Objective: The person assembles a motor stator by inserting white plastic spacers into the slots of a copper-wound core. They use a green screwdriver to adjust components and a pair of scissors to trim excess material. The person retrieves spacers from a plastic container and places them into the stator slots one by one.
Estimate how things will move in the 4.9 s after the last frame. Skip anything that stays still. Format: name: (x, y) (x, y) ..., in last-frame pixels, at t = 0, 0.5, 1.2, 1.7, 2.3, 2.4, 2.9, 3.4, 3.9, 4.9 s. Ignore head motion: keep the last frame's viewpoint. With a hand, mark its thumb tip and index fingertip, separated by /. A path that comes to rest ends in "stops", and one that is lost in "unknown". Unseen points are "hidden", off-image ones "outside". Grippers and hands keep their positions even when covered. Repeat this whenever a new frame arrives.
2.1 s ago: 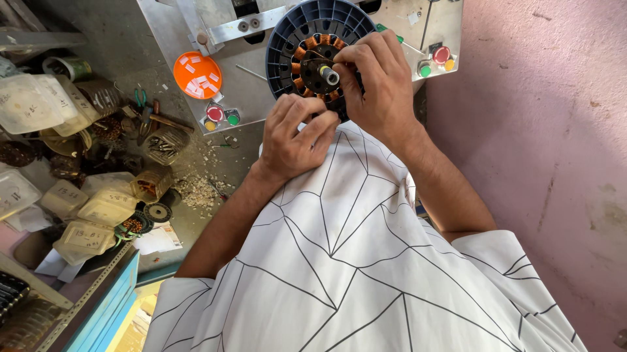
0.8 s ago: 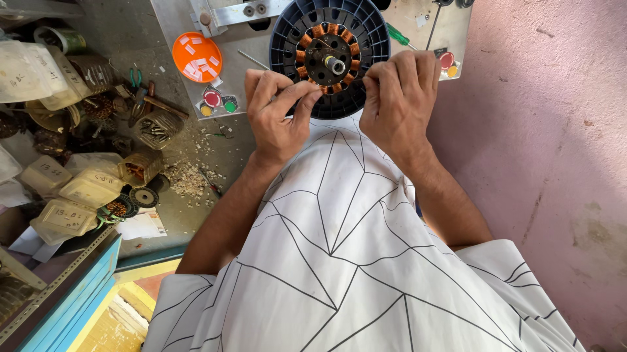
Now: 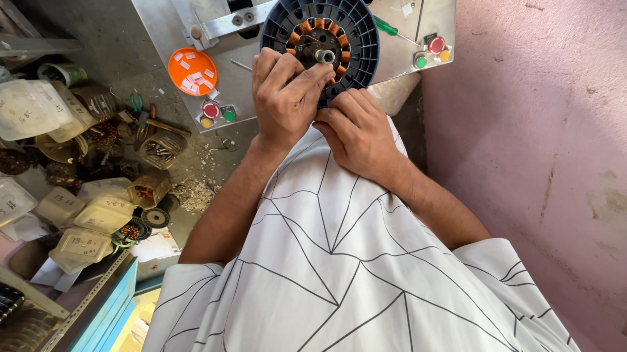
left hand: (332, 74)/(328, 64) (327, 102)/(335, 94) (314, 65)/(310, 59) (325, 93)/(320, 78) (326, 74)/(328, 64) (325, 74)/(325, 63) (315, 81)/(315, 70) (318, 77)/(313, 68) (316, 67)/(310, 59) (320, 65)/(310, 64)
right hand: (316, 125)/(320, 116) (337, 74)/(346, 55) (327, 103)/(322, 99) (331, 93)/(321, 83) (335, 114)/(328, 106) (328, 118)/(322, 110) (328, 109)/(319, 96) (347, 99)/(339, 76) (331, 103)/(322, 94) (336, 109)/(327, 99)

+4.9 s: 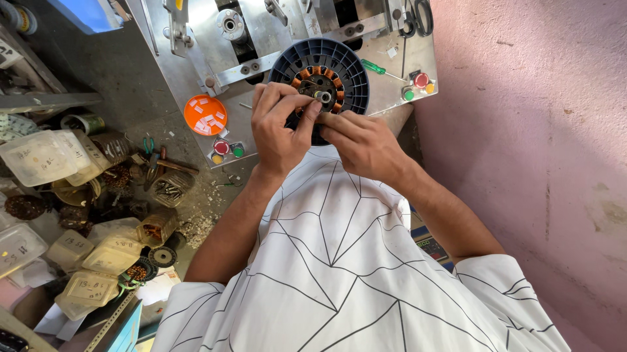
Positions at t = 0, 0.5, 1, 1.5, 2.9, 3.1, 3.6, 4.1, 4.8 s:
copper-wound stator with shaft: (317, 92) (322, 92) (321, 87) (342, 65) (311, 86) (312, 89) (311, 96) (308, 98) (349, 75)
black-handled scissors: (415, 15) (415, 15) (415, 15) outside (423, 187) (398, 201) (352, 193) (349, 191) (464, 135)
left hand: (317, 100)/(309, 100) (319, 119)/(314, 104) (326, 122)/(322, 110) (323, 108)/(319, 104) (298, 109)/(295, 110) (299, 111)/(293, 112) (299, 116)/(295, 116) (297, 119)/(293, 118) unknown
right hand: (334, 137)/(325, 129) (337, 120)/(328, 106) (335, 121)/(327, 101) (420, 21)/(426, 13) (468, 214)/(423, 211) (450, 228)/(407, 229) (385, 211)/(360, 223) (378, 211)/(361, 220) (461, 158)/(467, 155)

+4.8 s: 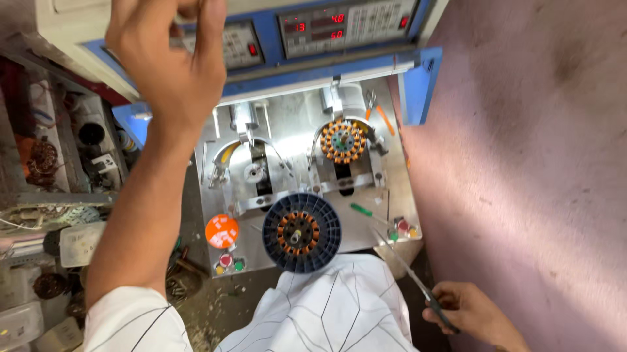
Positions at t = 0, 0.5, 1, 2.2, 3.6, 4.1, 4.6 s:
copper-wound stator with shaft: (298, 233) (298, 233) (298, 233) (262, 246) (263, 243) (293, 239) (308, 230)
black-handled scissors: (427, 293) (427, 236) (415, 201) (396, 199) stops
right hand: (424, 316)/(432, 314) (448, 239)/(462, 235) (420, 217)/(436, 214) (304, 228)/(301, 224) (303, 231)/(305, 227) (406, 219)/(406, 217) (347, 198)/(370, 173)

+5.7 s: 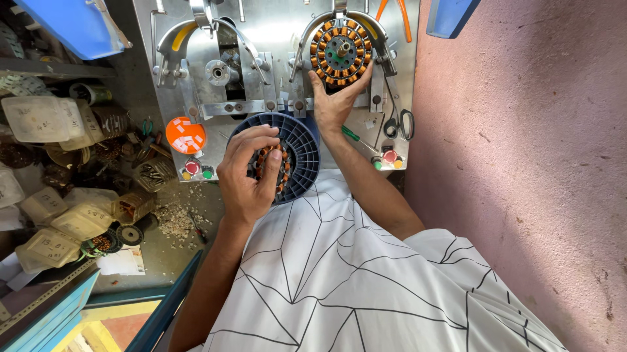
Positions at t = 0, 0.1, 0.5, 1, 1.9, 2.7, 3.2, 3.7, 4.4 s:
copper-wound stator with shaft: (271, 169) (272, 169) (270, 170) (265, 180) (259, 173) (232, 182) (274, 176) stops
left hand: (278, 149)/(275, 141) (277, 149)/(274, 141) (274, 150)/(273, 142) (237, 168)/(243, 149) (242, 175)/(235, 164) (202, 213)/(189, 205) (208, 206)/(202, 201) (250, 214)/(244, 211) (254, 252)/(249, 249)
right hand: (310, 73)/(373, 63) (310, 71)/(373, 62) (310, 67)/(373, 58) (342, 103)/(373, 80) (293, 190)/(297, 170) (229, 222)/(237, 180) (296, 171)/(313, 146) (314, 70)/(375, 45) (321, 63)/(366, 53)

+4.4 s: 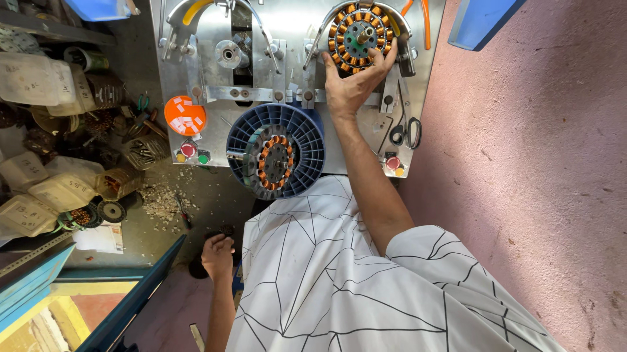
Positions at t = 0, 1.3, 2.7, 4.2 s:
left hand: (228, 238)/(224, 235) (153, 281)/(152, 279) (103, 225)/(106, 231) (104, 220)/(94, 223)
right hand: (323, 55)/(369, 51) (193, 207)/(195, 198) (89, 199)/(93, 188) (36, 173)/(53, 159)

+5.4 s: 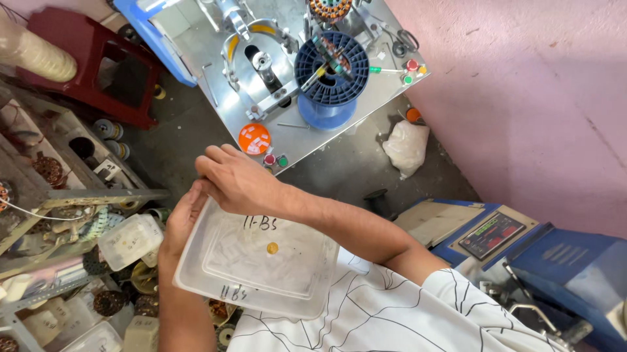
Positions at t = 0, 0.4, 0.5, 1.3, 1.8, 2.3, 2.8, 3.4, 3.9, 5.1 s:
clear plastic container of white spacers: (257, 256) (282, 200) (281, 182) (261, 181) (292, 71) (283, 56) (276, 41) (280, 34) stops
clear plastic lid marked 11-BS: (265, 248) (288, 195) (287, 178) (377, 58) (292, 63) hidden hidden hidden hidden hidden
small white plastic spacer: hidden hidden hidden hidden hidden hidden hidden (284, 24) (328, 38) (394, 63)
left hand: (194, 186)/(217, 175) (204, 139)/(224, 129) (203, 131)/(224, 121) (189, 198)/(186, 172) (224, 91)/(235, 75) (219, 56)/(228, 73) (250, 71)/(235, 87) (292, 97)/(271, 102) (330, 43)/(315, 32) (395, 64)/(388, 59)
right hand: (201, 186)/(208, 177) (221, 130)/(224, 124) (215, 111)/(220, 103) (377, 13)/(376, 5) (322, 10)/(322, 17) (311, 21)/(309, 35) (305, 21)/(310, 13) (298, 33)/(296, 38) (332, 34)/(334, 33) (400, 65)/(398, 63)

